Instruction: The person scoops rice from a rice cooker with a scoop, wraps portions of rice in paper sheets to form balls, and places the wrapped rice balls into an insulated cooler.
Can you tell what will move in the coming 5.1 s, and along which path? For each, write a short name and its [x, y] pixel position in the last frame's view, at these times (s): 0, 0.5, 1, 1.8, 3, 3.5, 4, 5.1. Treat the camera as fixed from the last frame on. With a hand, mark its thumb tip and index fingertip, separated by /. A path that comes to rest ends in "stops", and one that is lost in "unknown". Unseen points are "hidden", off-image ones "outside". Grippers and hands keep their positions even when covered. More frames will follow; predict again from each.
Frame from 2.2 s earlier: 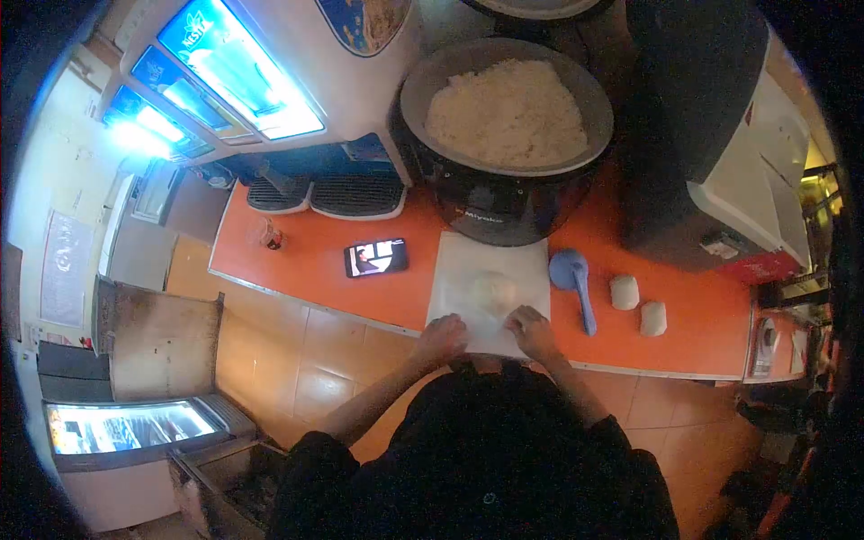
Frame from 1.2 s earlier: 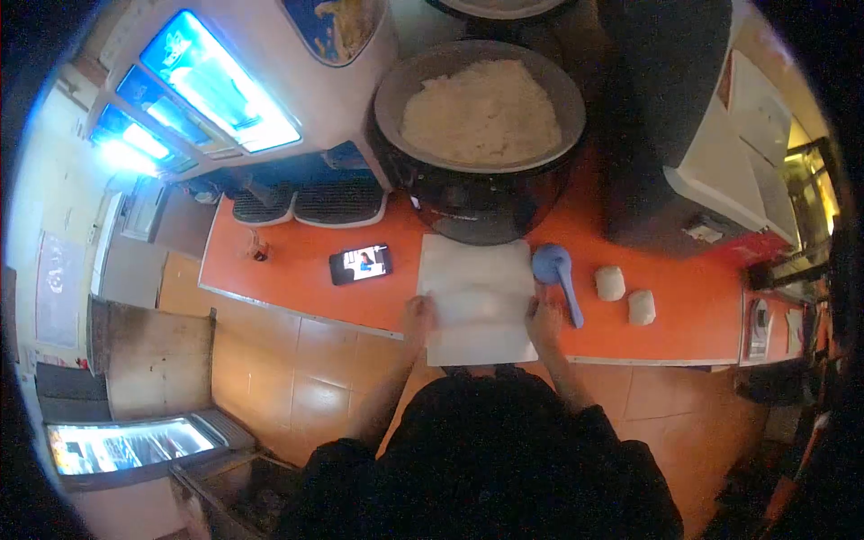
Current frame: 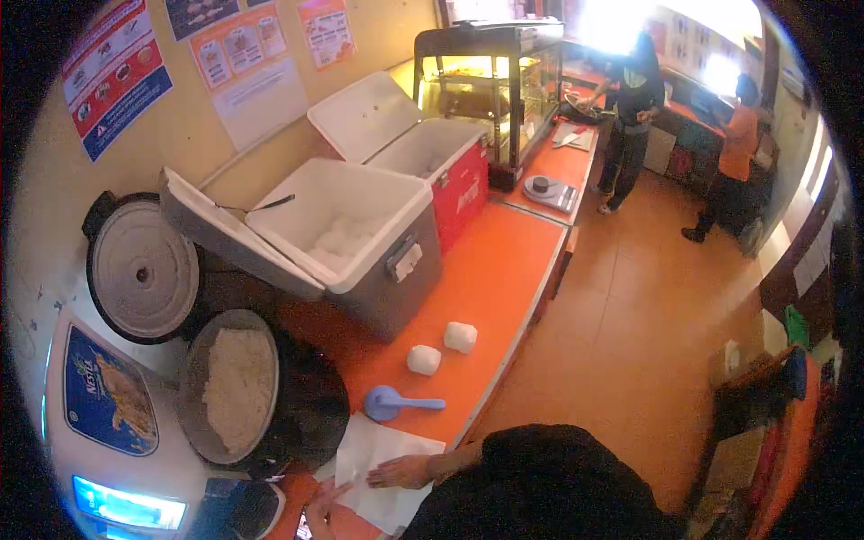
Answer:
rice portion in white paper wrap: [367, 468] [364, 470] [368, 470] [359, 475] [349, 492] [341, 500] [340, 496] [341, 210]
left hand: [354, 488]/[351, 478] [370, 482]/[368, 470] [404, 488]/[385, 477] [366, 490]/[361, 487] [369, 477]/[359, 478] [338, 484]/[344, 475] [348, 481]/[355, 477] [347, 393]/[344, 394]
right hand: [396, 483]/[368, 482] [397, 482]/[371, 482] [397, 475]/[373, 471] [378, 454]/[356, 446] [375, 470]/[350, 474] [373, 479]/[345, 472] [363, 483]/[360, 468] [388, 255]/[355, 230]

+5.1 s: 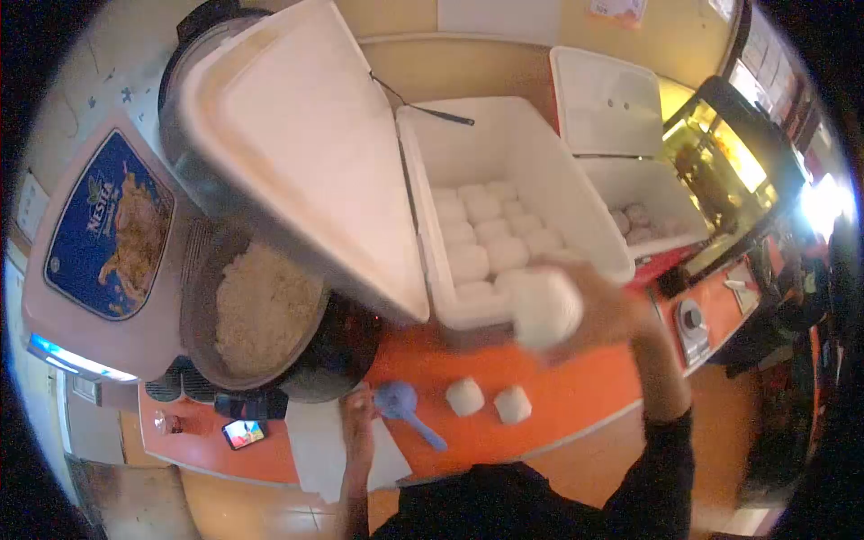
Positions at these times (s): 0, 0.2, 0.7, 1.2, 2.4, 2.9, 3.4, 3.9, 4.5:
rice portion in white paper wrap: [544, 308] [530, 177] [514, 198] stops
rice portion in white paper wrap: hidden hidden hidden hidden hidden [500, 252] [524, 279] stops
left hand: [368, 400]/[364, 390] [325, 442]/[322, 438] [330, 457]/[325, 460] [331, 458]/[323, 457] [326, 446]/[319, 446] stops
right hand: [536, 371]/[524, 277] [537, 210]/[525, 168] [521, 212]/[506, 188] [521, 199]/[503, 188] [481, 287]/[463, 276] [499, 272]/[484, 250] [533, 283]/[513, 275] [539, 271]/[531, 236] [480, 293]/[473, 261]

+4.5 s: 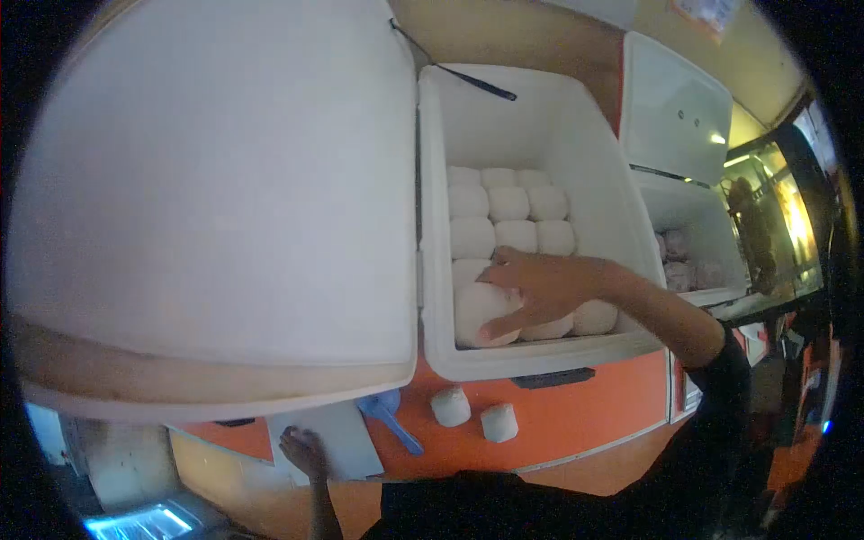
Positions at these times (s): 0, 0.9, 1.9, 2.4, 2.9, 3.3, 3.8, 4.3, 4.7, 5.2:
rice portion in white paper wrap: [499, 423] [493, 420] [469, 172] [466, 171] [466, 171] [466, 171] [466, 171] [466, 171] [466, 171] hidden
rice portion in white paper wrap: [451, 406] [451, 406] [451, 406] [451, 406] [452, 402] [439, 437] [528, 156] [506, 169] [505, 179] hidden
right hand: [487, 339]/[487, 284] [475, 432]/[492, 406] [463, 186]/[456, 174] [489, 137]/[487, 135] [429, 426]/[439, 385] [431, 453]/[424, 421] [526, 176]/[516, 130] [497, 155]/[499, 158] [452, 165]/[458, 160] [479, 129]/[470, 127]

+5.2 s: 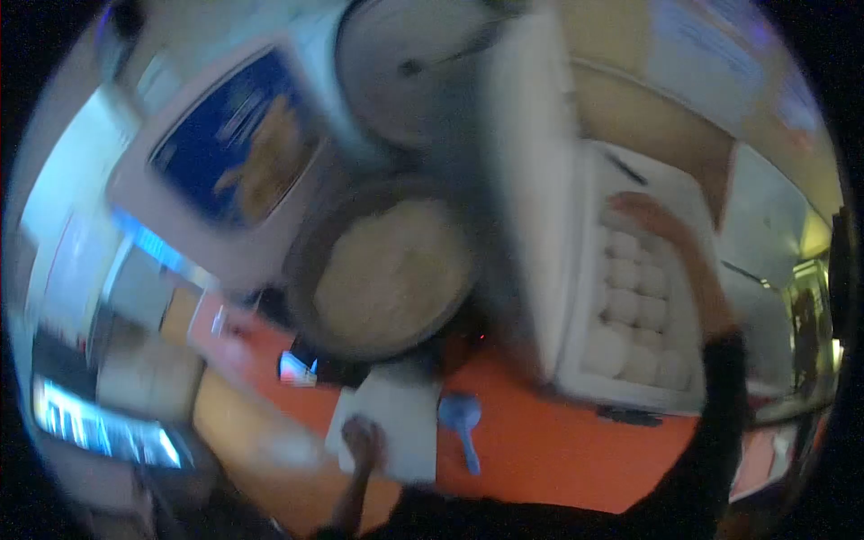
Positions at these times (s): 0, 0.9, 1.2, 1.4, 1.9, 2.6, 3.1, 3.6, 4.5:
blue plastic rice scoop: [462, 418] [471, 404] [362, 251] [376, 238] [357, 292] [358, 266] [356, 280] [355, 319] [376, 416]
left hand: [374, 426]/[360, 418] [360, 438]/[347, 400] [350, 424]/[344, 397] [349, 424]/[344, 395] [349, 423]/[343, 394] [351, 423]/[344, 394] [347, 422]/[344, 394] [350, 423]/[346, 394] [361, 442]/[351, 394]
right hand: [621, 207]/[612, 203] [486, 438]/[507, 427] [400, 272]/[418, 248] [405, 227]/[401, 206] [384, 292]/[382, 271] [381, 273]/[393, 249] [383, 285]/[379, 254] [377, 324]/[385, 301] [395, 460]/[400, 456]

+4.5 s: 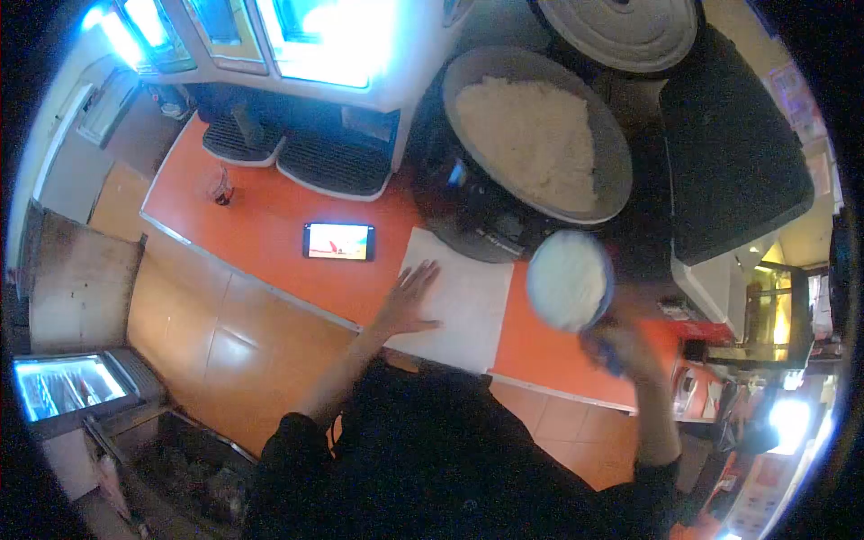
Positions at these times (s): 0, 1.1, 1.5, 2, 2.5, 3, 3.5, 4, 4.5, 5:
blue plastic rice scoop: [574, 285] [449, 302] [453, 308] [535, 318] stops
rice portion in white paper wrap: [452, 301] [452, 301] [452, 301] [446, 302] [446, 302] [448, 306] [433, 317] [440, 297] [451, 297] [450, 312]
left hand: [443, 327]/[437, 268] [434, 340]/[427, 272] [430, 338]/[424, 271] [416, 354]/[418, 342] [415, 340]/[424, 325] [408, 285]/[407, 293] [389, 320]/[388, 328] [415, 285]/[418, 267] [455, 292]/[456, 277] [438, 334]/[454, 314]
right hand: [583, 331]/[577, 328] [439, 308]/[456, 287] [454, 309]/[472, 291] [533, 327]/[554, 317] [468, 347]/[470, 336] [493, 306]/[492, 310] [446, 341]/[443, 316] [445, 340]/[442, 311] [449, 337]/[448, 311] [459, 338]/[456, 325]

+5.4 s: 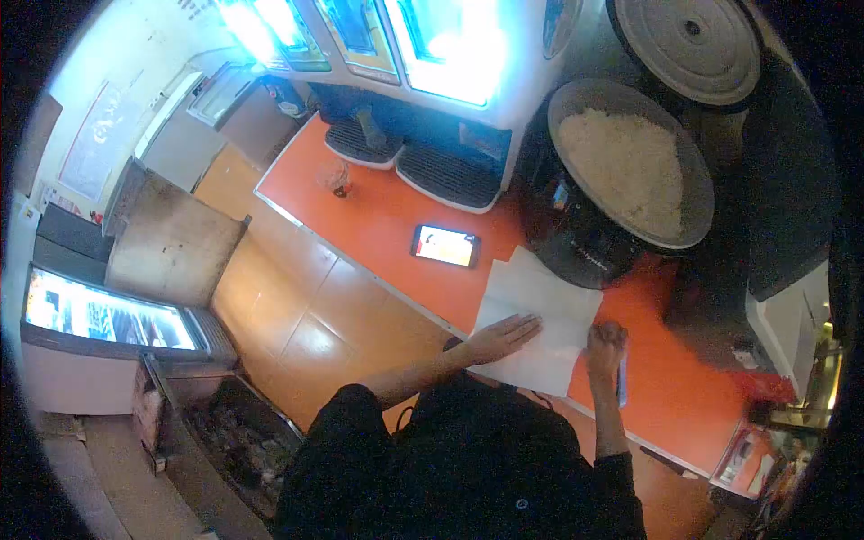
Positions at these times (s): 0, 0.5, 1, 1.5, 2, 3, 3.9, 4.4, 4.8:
rice portion in white paper wrap: [537, 331] [533, 327] [532, 318] [531, 325] [543, 324] [562, 328] [607, 359] [730, 381] [777, 272]
left hand: [517, 344]/[538, 327] [508, 339]/[512, 329] [517, 313]/[524, 297] [512, 322]/[513, 313] [531, 340]/[524, 311] [551, 310]/[556, 300] [604, 341]/[597, 335] [595, 342]/[589, 331] [543, 339]/[546, 311]
right hand: [589, 341]/[590, 323] [544, 349]/[545, 341] [549, 325]/[554, 302] [544, 336]/[547, 320] [531, 350]/[550, 323] [551, 341]/[558, 314] [599, 357]/[605, 344] [696, 398]/[714, 359] [767, 281]/[773, 258]

